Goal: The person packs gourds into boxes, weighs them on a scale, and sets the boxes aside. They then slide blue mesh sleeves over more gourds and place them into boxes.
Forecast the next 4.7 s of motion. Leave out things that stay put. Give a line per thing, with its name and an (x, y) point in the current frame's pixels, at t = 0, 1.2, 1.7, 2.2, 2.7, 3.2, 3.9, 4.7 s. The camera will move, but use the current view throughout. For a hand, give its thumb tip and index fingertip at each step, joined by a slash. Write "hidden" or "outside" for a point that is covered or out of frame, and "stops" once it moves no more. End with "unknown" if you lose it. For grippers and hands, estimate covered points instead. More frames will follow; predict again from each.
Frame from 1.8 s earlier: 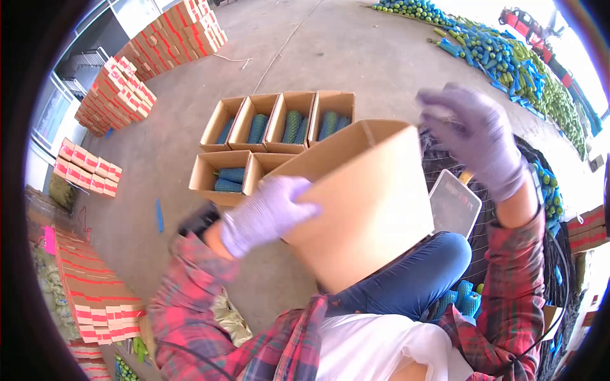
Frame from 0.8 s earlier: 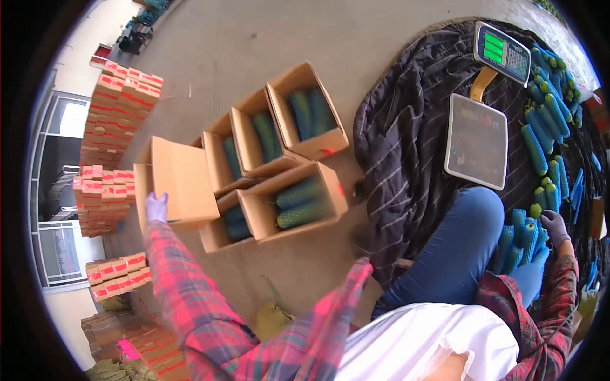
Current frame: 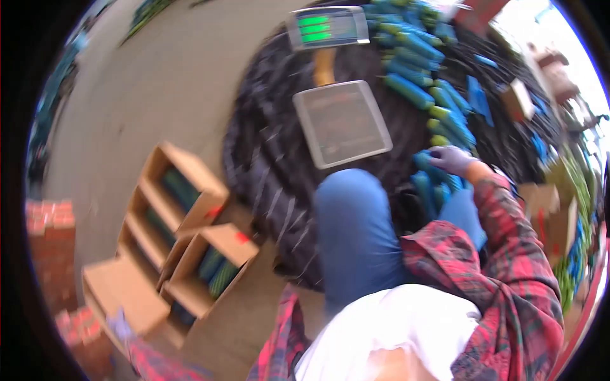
cardboard box with red tape: hidden (569, 235) (568, 222) (563, 202) (553, 168) (389, 61) (357, 107) (359, 112)
gourd in blue mesh sleeve: hidden (452, 180) (452, 180) (452, 180) (452, 180) (452, 180) (441, 169) (346, 96)
left hand: (117, 308)/(112, 305) (509, 208)/(510, 200) unknown
right hand: (430, 162)/(429, 155) (523, 276)/(529, 287) unknown

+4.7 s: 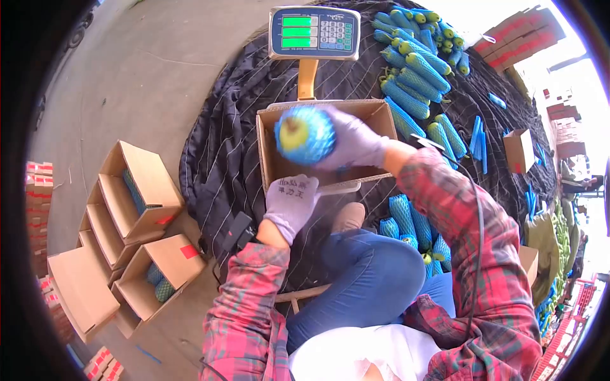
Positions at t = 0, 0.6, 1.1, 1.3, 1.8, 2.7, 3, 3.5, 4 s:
gourd in blue mesh sleeve: (305, 135) (285, 179) (344, 167) stops
gourd in blue mesh sleeve: (435, 216) (435, 216) (435, 216) (435, 216) (474, 214) (354, 142) hidden hidden hidden
left hand: (319, 194)/(310, 191) (316, 195)/(312, 189) (323, 193)/(319, 167) (355, 200)/(359, 170) (413, 238)/(422, 217) (336, 155)/(346, 125) (336, 159)/(331, 135) (306, 131)/(303, 127) (438, 230)/(432, 206)
right hand: (320, 167)/(311, 115) (288, 174)/(278, 141) (459, 169)/(476, 140) (434, 219)/(450, 196) (481, 214)/(491, 207) (424, 229)/(426, 215) (439, 218)/(443, 208) (461, 238)/(469, 233) (447, 239)/(454, 247)

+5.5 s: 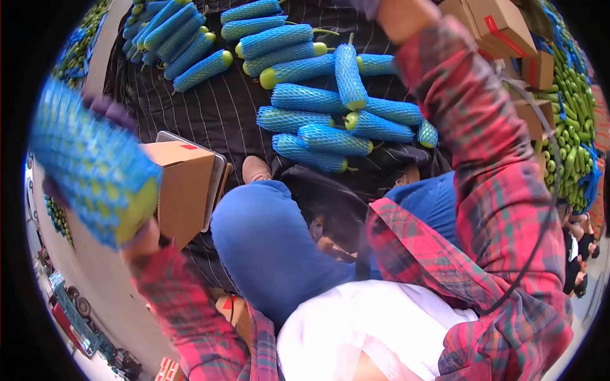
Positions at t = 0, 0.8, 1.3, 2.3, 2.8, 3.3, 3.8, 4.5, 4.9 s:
gourd in blue mesh sleeve: (93, 164) (126, 233) (138, 230) (136, 222) (131, 228) stops
gourd in blue mesh sleeve: (334, 140) (322, 145) (313, 142) (119, 197) (128, 205) (129, 199) outside (381, 79) (377, 93)
left hand: (48, 201)/(87, 98) (111, 231)/(121, 223) (117, 229)/(131, 222) (125, 257)/(128, 243) (124, 271)/(128, 257) (148, 300)/(146, 284) (163, 320)/(159, 301) (193, 271)/(163, 254) (265, 194)/(247, 151)
right hand: outside (300, 140)/(315, 115) (291, 136)/(301, 113) (113, 202)/(128, 182) (106, 190)/(120, 165) (131, 223)/(126, 171) outside (375, 88)/(389, 68) (371, 98)/(389, 95)

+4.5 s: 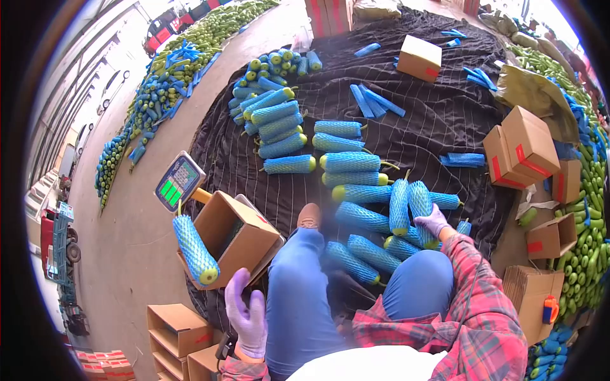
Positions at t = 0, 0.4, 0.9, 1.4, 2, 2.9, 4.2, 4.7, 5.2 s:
gourd in blue mesh sleeve: (422, 213) (417, 225) (417, 222) (402, 141) hidden hidden hidden hidden hidden
gourd in blue mesh sleeve: hidden hidden hidden hidden (228, 48) (254, 56) (240, 88) (251, 107) (261, 119)
gourd in blue mesh sleeve: hidden hidden hidden hidden (275, 59) (275, 59) (263, 54) (267, 103) (264, 106)
left hand: (255, 294)/(240, 274) (325, 269)/(324, 241) (357, 207)/(358, 197) (318, 184)/(313, 179) (228, 123)/(229, 138) (263, 57)/(248, 64) (241, 82)/(249, 88) (261, 97)/(267, 103) (273, 101)/(277, 111)
right hand: (415, 221)/(430, 204) (411, 228)/(427, 227) (408, 229)/(424, 233) (378, 165)/(379, 175) (346, 58)/(355, 67) (347, 59)/(350, 64) (262, 42)/(263, 50) (274, 86)/(266, 88) (269, 95)/(261, 95)

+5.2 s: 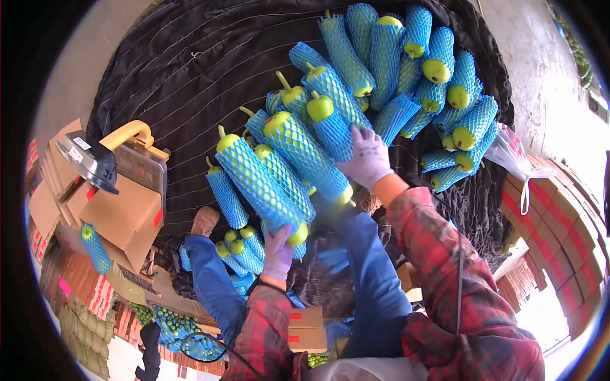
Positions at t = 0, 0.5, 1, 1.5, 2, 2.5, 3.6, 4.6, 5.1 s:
gourd in blue mesh sleeve: (259, 186) (276, 181) (276, 181) (276, 181) (272, 196) (250, 255) (231, 192) (260, 197) (252, 188)
gourd in blue mesh sleeve: (331, 129) (342, 140) stops
gourd in blue mesh sleeve: (307, 157) (307, 157) (307, 157) (307, 157) (301, 156) (260, 234) (275, 175) stops
gourd in blue mesh sleeve: (288, 183) (246, 210) (265, 201) (287, 158) stops
gourd in blue mesh sleeve: (396, 118) (396, 118) (396, 118) (396, 118) (396, 118) (396, 118) (396, 118) (392, 119) (445, 186)
left hand: (284, 226)/(282, 211) (263, 239)/(256, 232) (264, 226)/(244, 224) (277, 179)/(237, 161) (263, 201)/(238, 174) (239, 255)/(229, 230) (210, 185)/(239, 170) (252, 188)/(239, 185) (351, 219)/(328, 186)
right hand: (340, 164)/(355, 126) (309, 53)/(326, 27) (284, 59)/(303, 43) (323, 182)/(335, 152) (306, 201)/(324, 168) (276, 266)/(284, 237) (253, 246)/(270, 211) (385, 111)/(411, 112) (463, 190)/(466, 180)

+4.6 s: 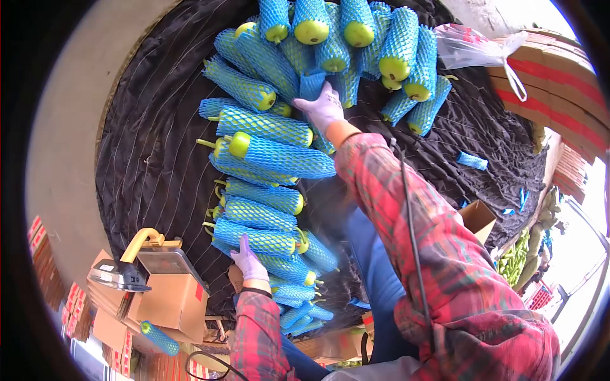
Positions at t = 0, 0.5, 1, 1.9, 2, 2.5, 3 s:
gourd in blue mesh sleeve: (315, 103) (390, 134) (294, 239) (246, 218) (250, 209) (254, 201) (292, 211)
left hand: (241, 235)/(236, 237) (300, 228)/(269, 208) (302, 267)/(301, 254) (252, 261)/(248, 252) (266, 255)/(263, 244) (245, 215)/(260, 209) (276, 265)/(271, 255)
right hand: (297, 103)/(328, 83) (406, 125)/(409, 110) (274, 250)/(286, 207) (236, 227)/(251, 200) (243, 226)/(257, 186) (262, 233)/(252, 199) (429, 250)/(426, 239)

